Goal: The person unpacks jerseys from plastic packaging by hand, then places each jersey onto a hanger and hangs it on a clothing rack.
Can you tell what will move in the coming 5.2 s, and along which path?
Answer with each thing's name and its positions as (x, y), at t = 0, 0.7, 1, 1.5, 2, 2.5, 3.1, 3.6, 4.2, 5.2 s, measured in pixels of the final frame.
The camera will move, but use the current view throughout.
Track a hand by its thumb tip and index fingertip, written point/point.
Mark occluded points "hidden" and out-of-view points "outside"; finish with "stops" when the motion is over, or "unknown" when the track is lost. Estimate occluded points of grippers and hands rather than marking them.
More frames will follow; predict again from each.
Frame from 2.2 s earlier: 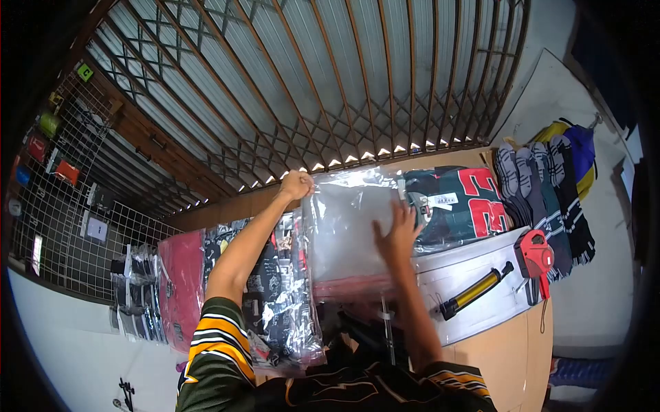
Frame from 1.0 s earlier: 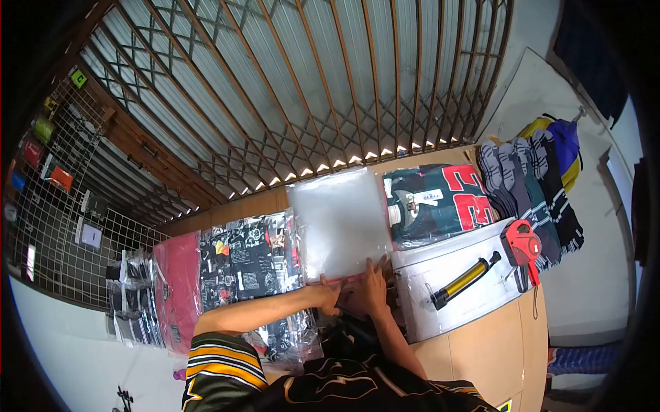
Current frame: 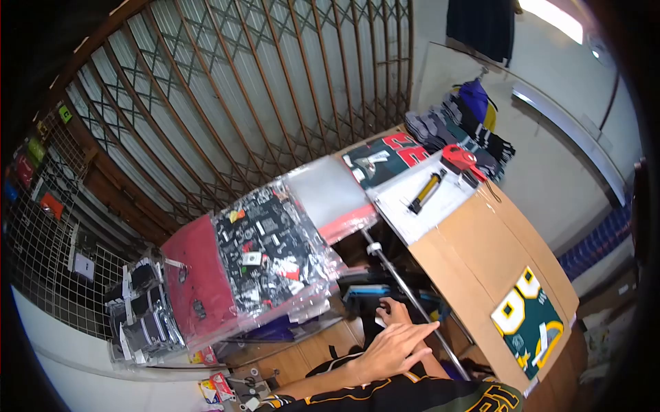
green and yellow number 99 jersey: (527, 323) (527, 323) (527, 323) (527, 323) (527, 323) (527, 323) (524, 325) (522, 325) (513, 326) (518, 307)
left hand: (427, 348)/(435, 320) outside outside outside (564, 371)/(570, 361) (556, 341)/(550, 327) (561, 322)/(552, 319) (562, 322)/(556, 317) (557, 342)/(549, 337) (505, 310)/(499, 307)
right hand: (378, 309)/(382, 299) (449, 380)/(457, 374) outside outside outside (557, 376)/(558, 371) (579, 310)/(578, 303) (553, 302)/(550, 295) (529, 297)/(525, 290) (553, 292)/(552, 283)

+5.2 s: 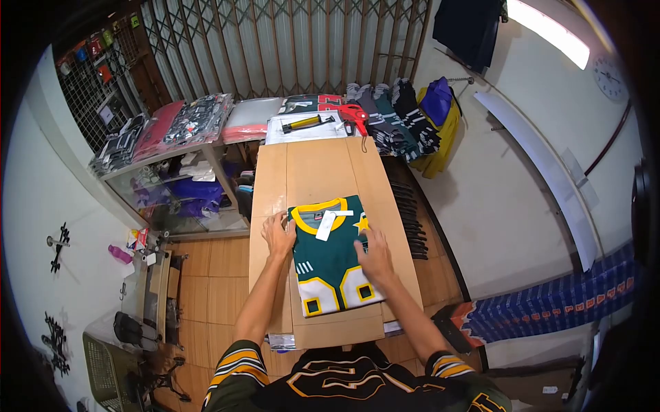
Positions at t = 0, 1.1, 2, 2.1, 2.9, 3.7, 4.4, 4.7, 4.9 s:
green and yellow number 99 jersey: (333, 254) (350, 299) outside outside (341, 338) (331, 287) stops
left hand: (292, 222)/(288, 214) (294, 314)/(291, 314) unknown
right hand: (357, 243)/(362, 234) (415, 302)/(416, 305) (552, 396)/(556, 385) (555, 376)/(557, 365) (451, 250)/(455, 245) (368, 264)/(382, 239) (433, 262)/(432, 260) (426, 265)/(423, 267) (420, 258)/(415, 264)

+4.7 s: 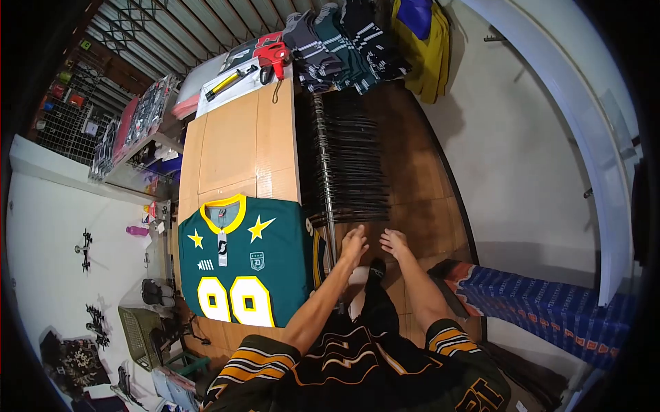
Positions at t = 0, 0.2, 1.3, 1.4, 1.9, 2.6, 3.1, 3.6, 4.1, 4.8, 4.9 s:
green and yellow number 99 jersey: (239, 263) (239, 263) (239, 263) (239, 263) (239, 263) (239, 263) (250, 257) stops
black plastic hanger: hidden (360, 220) (375, 324) (357, 339) (291, 326) (264, 228) (233, 202) (216, 214) stops
left hand: (362, 225)/(359, 228) (345, 216)/(349, 225) (334, 361)/(329, 339) (320, 367)/(311, 348) (255, 352)/(259, 346) (198, 244)/(195, 233) (195, 220)/(190, 209) (202, 220)/(194, 209) (214, 219)/(209, 204) stops
right hand: (384, 230)/(385, 229) (378, 219)/(377, 223) (443, 294)/(431, 296) (420, 312)/(411, 312) (353, 326)/(351, 319) (276, 247)/(281, 234) (248, 217)/(250, 207) (222, 221)/(222, 211) (252, 213)/(256, 202) (258, 227)/(261, 222) (262, 229)/(265, 224)

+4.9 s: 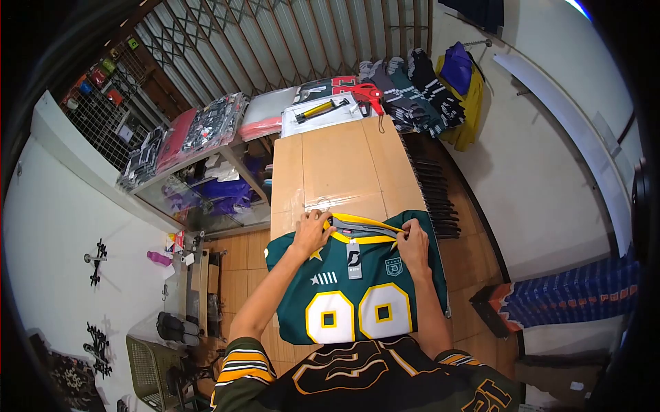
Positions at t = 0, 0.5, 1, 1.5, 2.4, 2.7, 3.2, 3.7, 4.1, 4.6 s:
green and yellow number 99 jersey: (357, 279) (354, 278) (356, 276) (357, 277) (410, 391) outside outside outside hidden hidden
black plastic hanger: (342, 225) (339, 210) (349, 204) (346, 207) outside outside hidden hidden hidden hidden
left hand: (333, 229)/(330, 214) (343, 218)/(336, 203) (345, 210)/(336, 192) (312, 231)/(307, 223) outside outside unknown
right hand: (402, 233)/(406, 228) (373, 254)/(378, 247) (374, 253)/(378, 247) (378, 256)/(382, 249) outside unknown

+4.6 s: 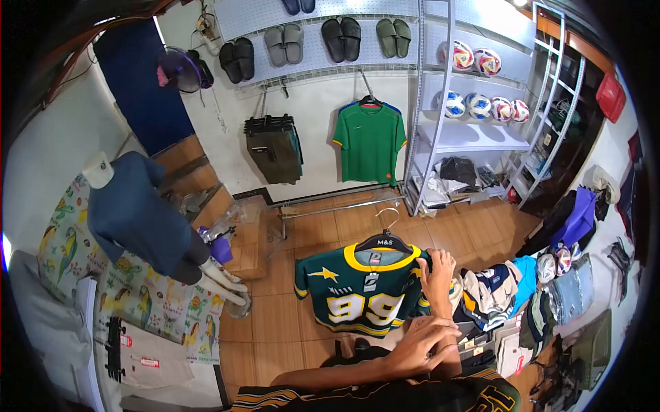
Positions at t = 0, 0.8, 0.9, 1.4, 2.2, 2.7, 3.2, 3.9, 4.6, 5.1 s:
green and yellow number 99 jersey: (363, 293) (370, 191) (372, 183) (376, 161) (378, 143) (374, 145) stops
black plastic hanger: (384, 242) (376, 131) (376, 124) (379, 105) (377, 103) (374, 104) (370, 103) (370, 103) (370, 103) hidden
left hand: (451, 347)/(456, 332) (385, 218)/(399, 228) (384, 208)/(397, 218) (395, 155)/(402, 164) (408, 130)/(413, 139) (407, 130)/(410, 139) (402, 135)/(405, 142) (356, 162)/(365, 177) (308, 240)/(305, 271) (262, 337)/(260, 349)
right hand: (420, 259)/(428, 253) (404, 155)/(411, 152) (404, 147)/(410, 143) (399, 121)/(403, 119) (394, 113)/(396, 112) (390, 113)/(392, 112) (400, 139)/(404, 135) (381, 258)/(383, 267) (329, 347)/(325, 349) (282, 370)/(278, 365)

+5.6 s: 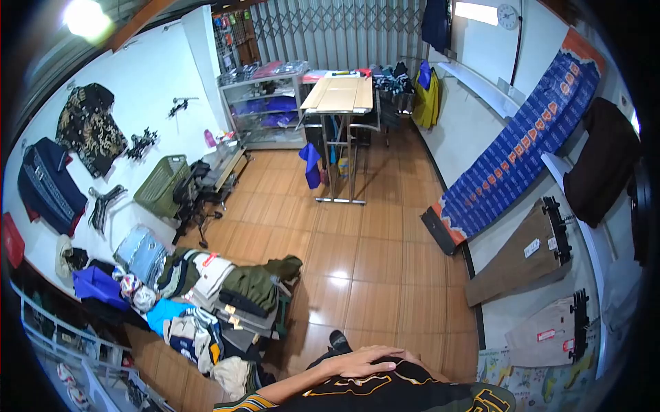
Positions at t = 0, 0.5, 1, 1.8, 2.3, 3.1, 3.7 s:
left hand: (394, 366)/(401, 349) (349, 282)/(347, 277) (303, 276)/(306, 282) (272, 218)/(275, 221) (256, 219)/(258, 220) (244, 227)/(245, 228) (222, 252)/(223, 249)
right hand: (408, 355)/(410, 361) (393, 323)/(396, 329) (385, 252)/(388, 258) (343, 202)/(344, 205) (296, 183)/(298, 185) (235, 189)/(238, 190) (206, 207)/(207, 208)

